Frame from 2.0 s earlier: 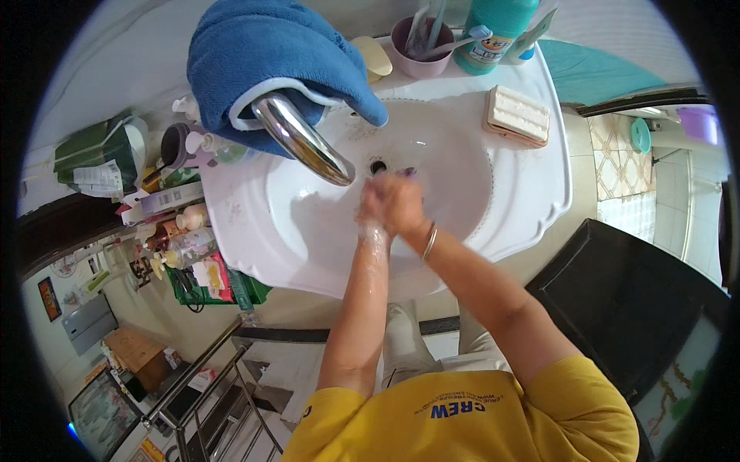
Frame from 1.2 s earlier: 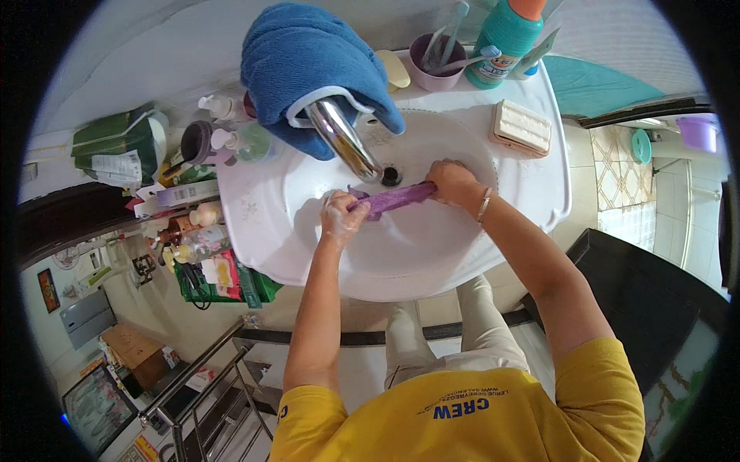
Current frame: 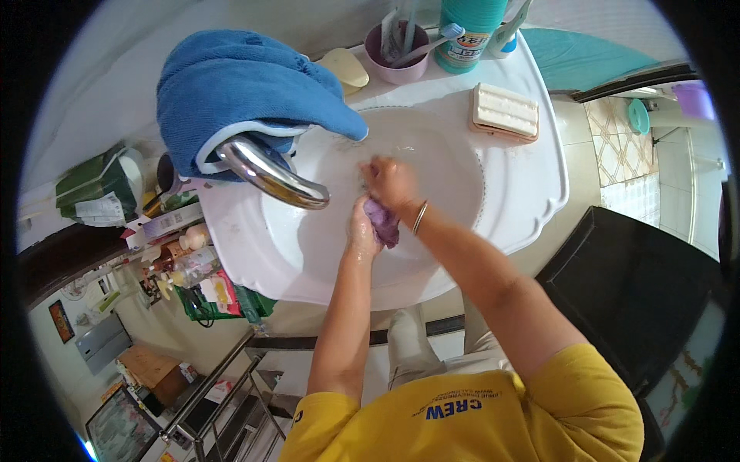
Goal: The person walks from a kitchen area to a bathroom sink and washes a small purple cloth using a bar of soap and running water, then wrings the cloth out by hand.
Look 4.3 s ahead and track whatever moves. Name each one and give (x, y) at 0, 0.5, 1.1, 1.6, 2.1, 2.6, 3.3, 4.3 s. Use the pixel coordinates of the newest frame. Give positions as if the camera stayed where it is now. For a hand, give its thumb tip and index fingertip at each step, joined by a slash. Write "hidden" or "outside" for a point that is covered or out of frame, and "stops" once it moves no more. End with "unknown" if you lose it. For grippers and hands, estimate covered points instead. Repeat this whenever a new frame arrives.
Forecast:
small purple cloth: (382, 218) (359, 196) (361, 206) (374, 193) (388, 179) (376, 184) (368, 200) (379, 180)
left hand: (362, 192)/(377, 194) (335, 200)/(342, 199) (345, 186)/(360, 189) (360, 187)/(376, 193) (364, 172)/(381, 168) (358, 172)/(354, 174) (356, 168)/(373, 164) (359, 165)/(370, 166)
right hand: (359, 177)/(370, 182) (384, 199)/(386, 188) (350, 221)/(360, 220) (361, 180)/(366, 186) (381, 121)/(378, 126) (377, 155)/(378, 153) (369, 206)/(360, 181) (368, 212)/(372, 209)

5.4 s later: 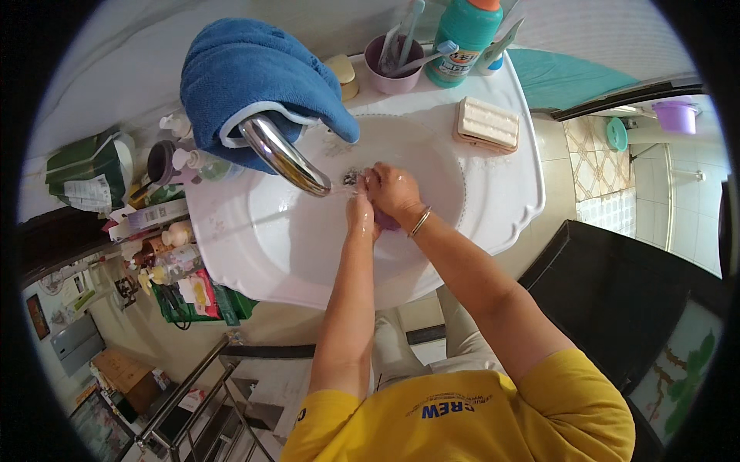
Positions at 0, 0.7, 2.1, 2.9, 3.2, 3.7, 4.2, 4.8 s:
small purple cloth: (386, 218) (358, 189) (404, 216) (339, 203) (367, 173) (343, 203) (351, 169) (336, 206)
left hand: (357, 179)/(370, 178) (332, 182)/(340, 176) (370, 223)/(372, 221) (330, 189)/(344, 180) (343, 176)/(354, 169) (335, 185)/(345, 182) (344, 171)/(350, 165) (310, 180)/(316, 186)
right hand: (362, 184)/(368, 183) (350, 209)/(351, 205) (421, 236)/(423, 233) (345, 225)/(346, 217) (342, 215)/(352, 211) (354, 193)/(358, 195) (351, 192)/(346, 186) (361, 204)/(353, 196)

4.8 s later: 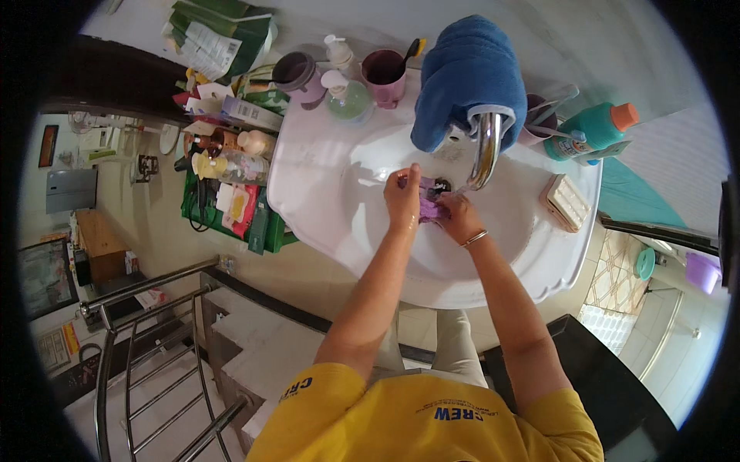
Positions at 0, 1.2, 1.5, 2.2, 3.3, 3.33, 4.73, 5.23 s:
small purple cloth: (430, 201) (413, 173) (422, 178) (422, 178) (445, 191) (441, 191) (428, 204) (425, 205)
left hand: (418, 168)/(417, 175) (453, 178)/(445, 172) (461, 192)/(456, 185) (456, 193)/(450, 189) (423, 173)/(424, 167) (417, 172)/(423, 167) (420, 192)/(432, 192) (419, 185)/(432, 193)
right hand: (441, 211)/(439, 200) (443, 192)/(454, 174) (449, 185)/(459, 170) (438, 144)/(443, 154) (498, 110)/(486, 125) (495, 114)/(485, 129) (441, 200)/(441, 198) (418, 211)/(425, 217)

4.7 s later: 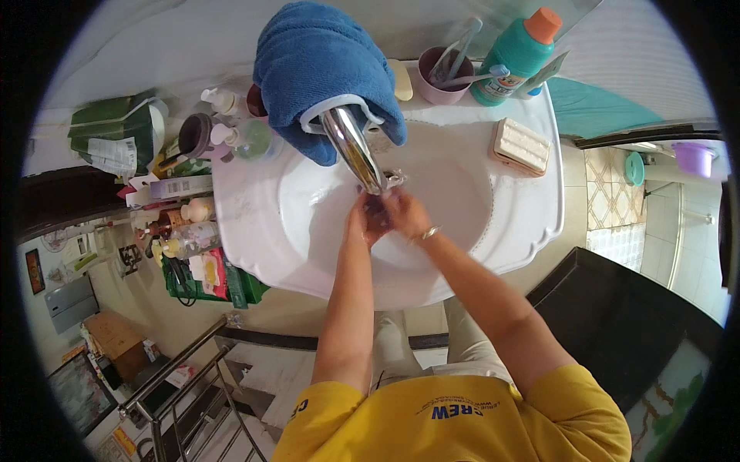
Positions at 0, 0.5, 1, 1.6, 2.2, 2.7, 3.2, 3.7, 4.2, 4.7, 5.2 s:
small purple cloth: (377, 204) (375, 207) (396, 195) (380, 196) (371, 201) (387, 184) (378, 207) (390, 217) (381, 201) (375, 231) (388, 221)
left hand: (369, 193)/(382, 188) (365, 187)/(381, 189) (346, 189)/(350, 181) (311, 182)/(305, 173) (370, 185)/(385, 181) (360, 199)/(360, 196) (366, 190)/(383, 185) (369, 194)/(388, 191) (353, 207)/(355, 207) (363, 192)/(382, 191) (357, 201)/(370, 199)
right hand: (388, 196)/(389, 193) (369, 216)/(380, 219) (411, 215)/(413, 204) (443, 181)/(445, 171) (361, 240)/(358, 236) (414, 172)/(422, 164) (374, 229)/(375, 226) (380, 194)/(386, 196) (413, 190)/(414, 170) (378, 201)/(383, 204) (388, 181)/(396, 181)

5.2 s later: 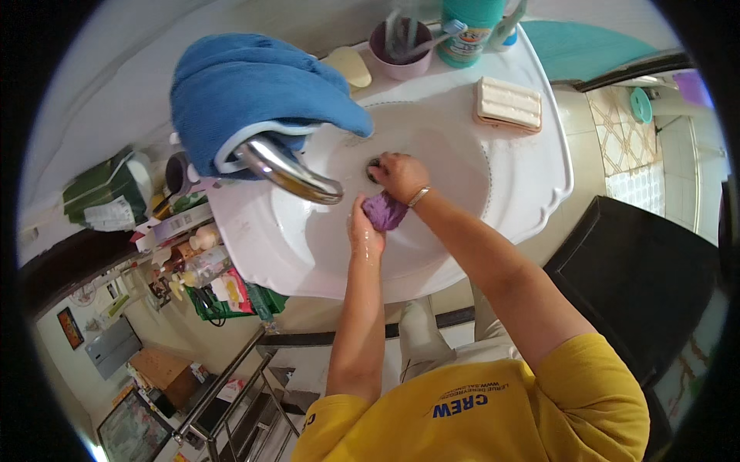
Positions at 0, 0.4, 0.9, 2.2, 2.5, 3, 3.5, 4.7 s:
small purple cloth: (384, 210) (362, 196) (362, 209) (369, 218) (350, 212) (368, 199) (364, 204) (374, 165)
left hand: (350, 196)/(364, 191) (362, 193)/(374, 186) (346, 203)/(359, 202) (360, 191)/(375, 195) (354, 193)/(369, 192) (362, 191)/(371, 191) (343, 187)/(362, 188) (363, 179)/(354, 172)
right hand: (375, 169)/(384, 167) (354, 233)/(356, 229) (345, 234)/(354, 231) (363, 195)/(367, 195) (359, 213)/(364, 212) (379, 217)/(372, 204) (360, 238)/(363, 233) (346, 73)/(353, 99)

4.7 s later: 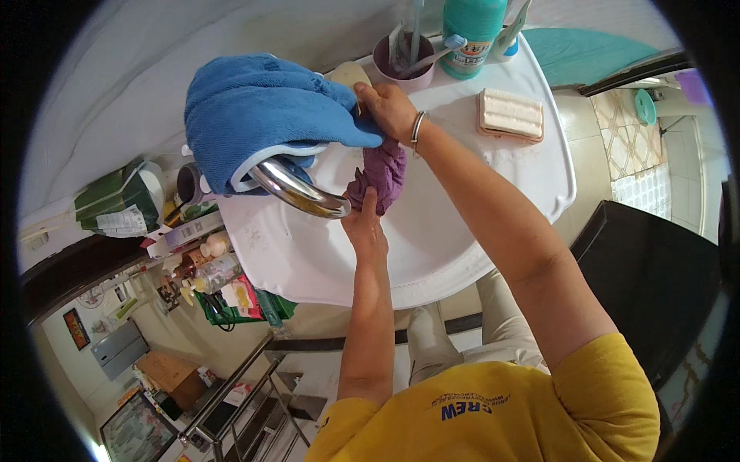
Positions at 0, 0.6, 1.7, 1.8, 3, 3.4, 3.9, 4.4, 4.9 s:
small purple cloth: (380, 177) (380, 179) (413, 177) (414, 177) (396, 214) (381, 191) (396, 215) (367, 224) (380, 207)
left hand: (371, 190)/(362, 183) (376, 192)/(366, 183) (389, 168)/(405, 170) (390, 167)/(406, 168) (381, 197)/(390, 194) (376, 196)/(388, 193) (366, 198)/(380, 191) (362, 187)/(373, 189) (379, 184)/(391, 182)
right hand: (352, 87)/(360, 112) (352, 82)/(355, 103) (394, 172)/(405, 173) (399, 176)/(410, 178) (390, 167)/(394, 171) (365, 224)/(375, 225) (384, 188)/(391, 177) (366, 251)/(368, 243) (377, 207)/(382, 204)

